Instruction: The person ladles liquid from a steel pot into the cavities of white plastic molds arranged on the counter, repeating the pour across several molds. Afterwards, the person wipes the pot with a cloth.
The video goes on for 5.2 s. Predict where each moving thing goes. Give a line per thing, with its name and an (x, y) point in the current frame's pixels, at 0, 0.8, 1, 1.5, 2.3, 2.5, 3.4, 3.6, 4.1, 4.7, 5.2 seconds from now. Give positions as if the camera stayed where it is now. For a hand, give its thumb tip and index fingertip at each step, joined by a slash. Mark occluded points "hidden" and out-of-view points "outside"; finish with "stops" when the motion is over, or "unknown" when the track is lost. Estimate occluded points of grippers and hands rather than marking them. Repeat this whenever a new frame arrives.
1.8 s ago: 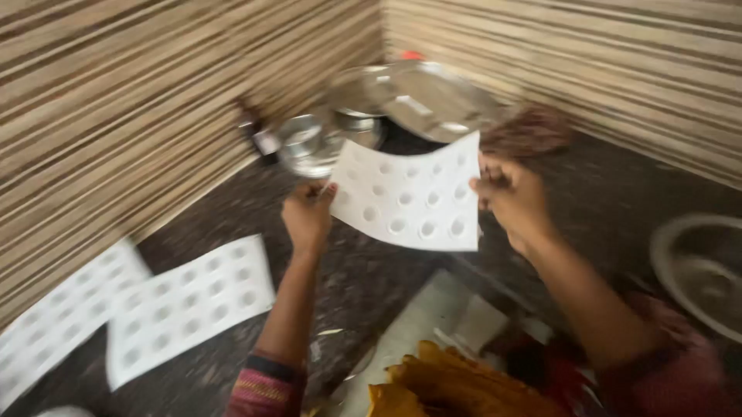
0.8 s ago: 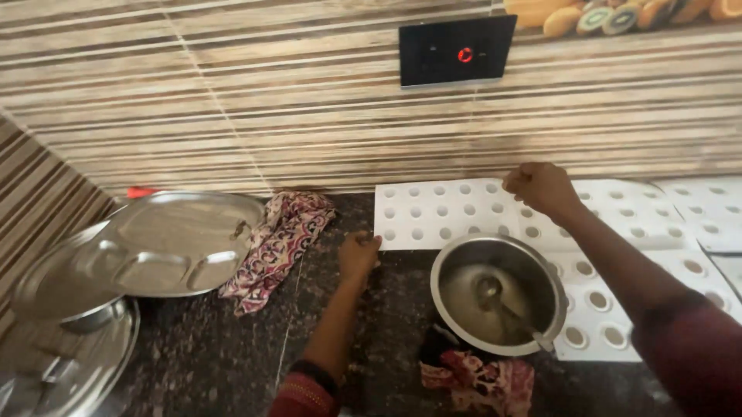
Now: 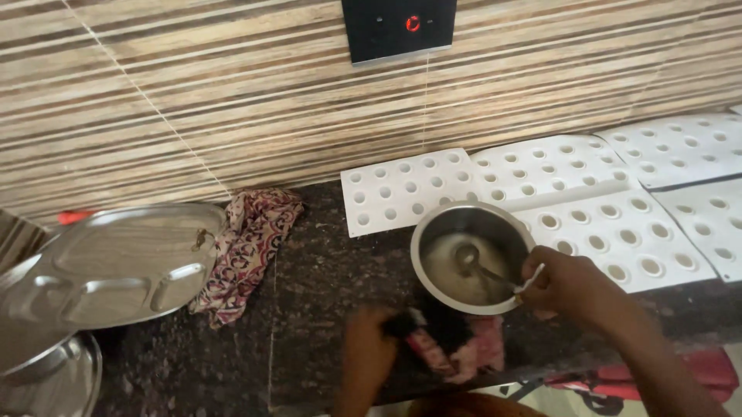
steel pot: (473, 257) (473, 257) (473, 257) (482, 272) (411, 269) (402, 262) stops
small steel ladle: (487, 271) (516, 246) (521, 250) (517, 259) (415, 206) (398, 184) (353, 163) (354, 163) (350, 167) (361, 172) (386, 165)
black and pink patterned cloth: (445, 341) (467, 332) (488, 337) (471, 354) (395, 347) (387, 350) (354, 344) (355, 343) (355, 342) (360, 340) (363, 342)
left hand: (390, 336)/(393, 316) (380, 301)/(385, 303) (425, 291)/(414, 304) (426, 281)/(416, 286) (361, 288)/(356, 291) (344, 298)/(347, 300) (306, 336)/(314, 351) (308, 335)/(313, 347) (309, 336)/(316, 347) (309, 334)/(315, 340) (312, 332)/(318, 348)
right hand: (516, 294)/(531, 280) (501, 223)/(501, 212) (505, 218)/(501, 207) (505, 214)/(498, 204) (410, 142)/(406, 139) (391, 123)/(388, 122) (345, 143)/(341, 136) (345, 146)/(341, 140) (349, 165)/(346, 157) (375, 197)/(367, 188) (413, 127)/(409, 124)

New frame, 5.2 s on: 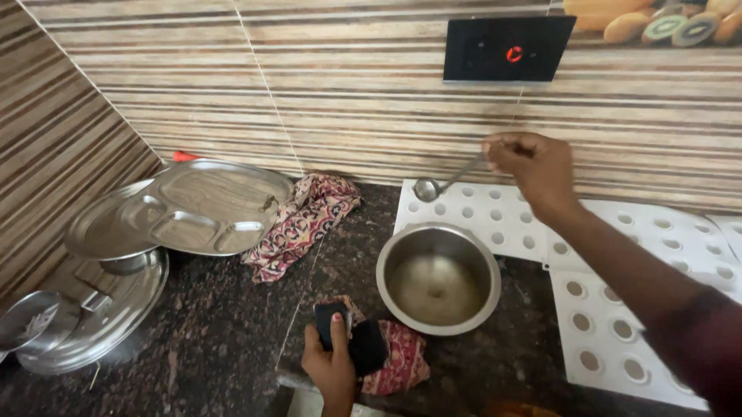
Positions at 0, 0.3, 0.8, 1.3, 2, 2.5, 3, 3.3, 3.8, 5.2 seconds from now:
small steel ladle: (446, 184) (446, 260) (442, 266) (440, 275) (461, 220) (461, 172) (457, 172) (457, 171) (455, 172) (465, 171)
black and pink patterned cloth: (371, 346) (371, 349) (370, 349) (369, 350) (372, 353) (370, 350) (368, 351) (371, 346) (367, 293) (368, 308)
left hand: (334, 318)/(335, 334) (335, 320)/(336, 335) (334, 319)/(335, 335) (333, 320)/(335, 339) (333, 324)/(332, 331) (335, 322)/(329, 332) (331, 322)/(329, 330) (335, 313)/(337, 322) (362, 237)/(363, 234) (386, 257)/(376, 253)
right hand: (489, 152)/(487, 148) (462, 240)/(459, 230) (454, 261)/(447, 250) (448, 267)/(443, 257) (479, 161)/(475, 158) (466, 132)/(468, 127) (458, 140)/(459, 133) (452, 145)/(453, 139) (448, 154)/(450, 149) (489, 156)/(490, 150)

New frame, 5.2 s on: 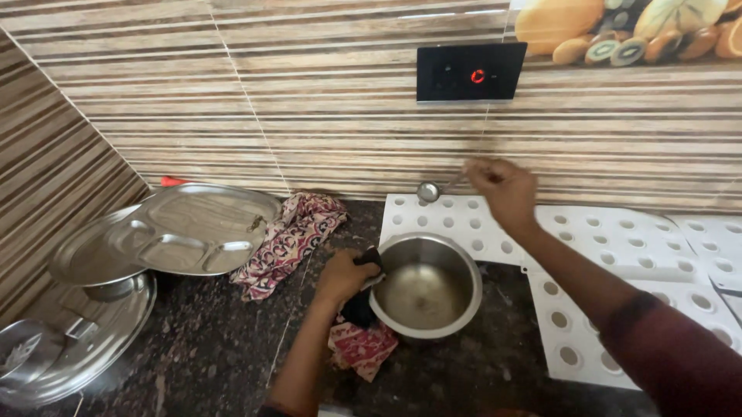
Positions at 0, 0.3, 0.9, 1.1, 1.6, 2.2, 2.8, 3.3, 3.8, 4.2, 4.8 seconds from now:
small steel ladle: (445, 186) (434, 259) (436, 283) (439, 260) (479, 192) (483, 185) (477, 189) (476, 195) (475, 200) (483, 190) (434, 287)
right hand: (465, 173)/(467, 168) (452, 248)/(451, 237) (446, 245)/(442, 240) (462, 208)/(459, 204) (497, 141)/(496, 139) (489, 155)/(489, 149) (472, 168)/(474, 160) (462, 193)/(465, 188) (470, 235)/(463, 221) (501, 178)/(501, 176) (438, 288)/(433, 279)

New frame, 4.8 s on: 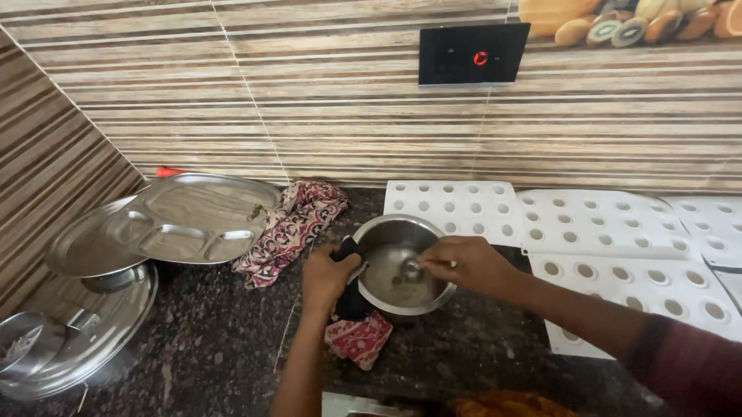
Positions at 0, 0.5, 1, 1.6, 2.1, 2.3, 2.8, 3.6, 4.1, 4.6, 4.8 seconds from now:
small steel ladle: (422, 266) (434, 231) (490, 180) (493, 173) (491, 174) (491, 174) (490, 187) (488, 206) (462, 199) (426, 275) (430, 269)
right hand: (426, 267)/(420, 259) (453, 179)/(451, 177) (507, 134)/(508, 133) (499, 147)/(501, 139) (494, 154)/(498, 149) (491, 157)/(494, 149) (477, 176)/(479, 169) (495, 260)/(484, 245) (506, 209)/(506, 206) (442, 285)/(438, 278) (446, 258)/(446, 255)

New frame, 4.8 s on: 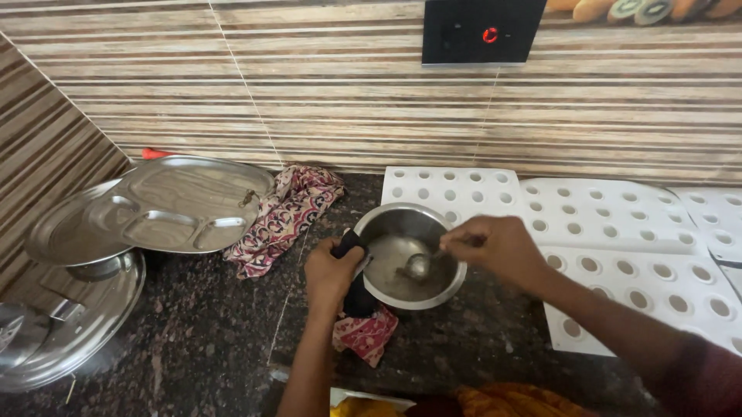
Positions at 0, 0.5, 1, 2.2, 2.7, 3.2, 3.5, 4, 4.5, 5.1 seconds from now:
small steel ladle: (431, 258) (467, 188) (478, 152) (447, 156) (439, 157) (416, 156) (411, 158) (414, 157) (500, 154) (522, 159)
black and pink patterned cloth: (361, 310) (366, 307) (363, 310) (367, 311) (367, 311) (367, 312) (369, 312) (368, 311) (374, 315) (377, 315)
left hand: (359, 250)/(348, 246) (363, 247)/(352, 246) (365, 257)/(353, 255) (367, 257)/(356, 254) (366, 256)/(357, 256) (368, 257)/(358, 257) (369, 257)/(358, 259) stops
right hand: (449, 247)/(448, 244) (493, 126)/(492, 126) (488, 111)/(487, 108) (449, 120)/(450, 118) (434, 129)/(436, 124) (414, 130)/(415, 126) (403, 140)/(404, 136) (410, 134)/(412, 129) (515, 117)/(517, 116) (521, 140)/(524, 134)

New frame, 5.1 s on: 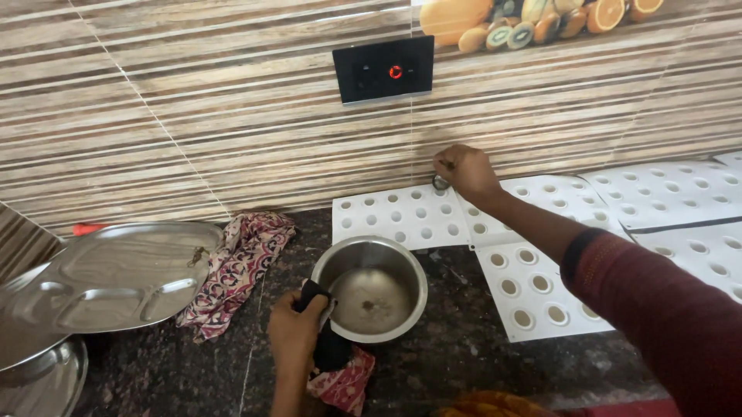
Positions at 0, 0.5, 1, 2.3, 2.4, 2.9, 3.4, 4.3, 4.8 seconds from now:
small steel ladle: (442, 181) (438, 186) (443, 199) (386, 289) (387, 280) (418, 207) (455, 182) (449, 182) (444, 183)
right hand: (437, 164)/(439, 159) (436, 213)/(436, 205) (458, 240)/(444, 230) (388, 253)/(388, 250) (394, 236)/(394, 233) (432, 144)/(431, 143) (460, 137)/(461, 137) (440, 152)/(442, 146) (436, 162)/(437, 155)

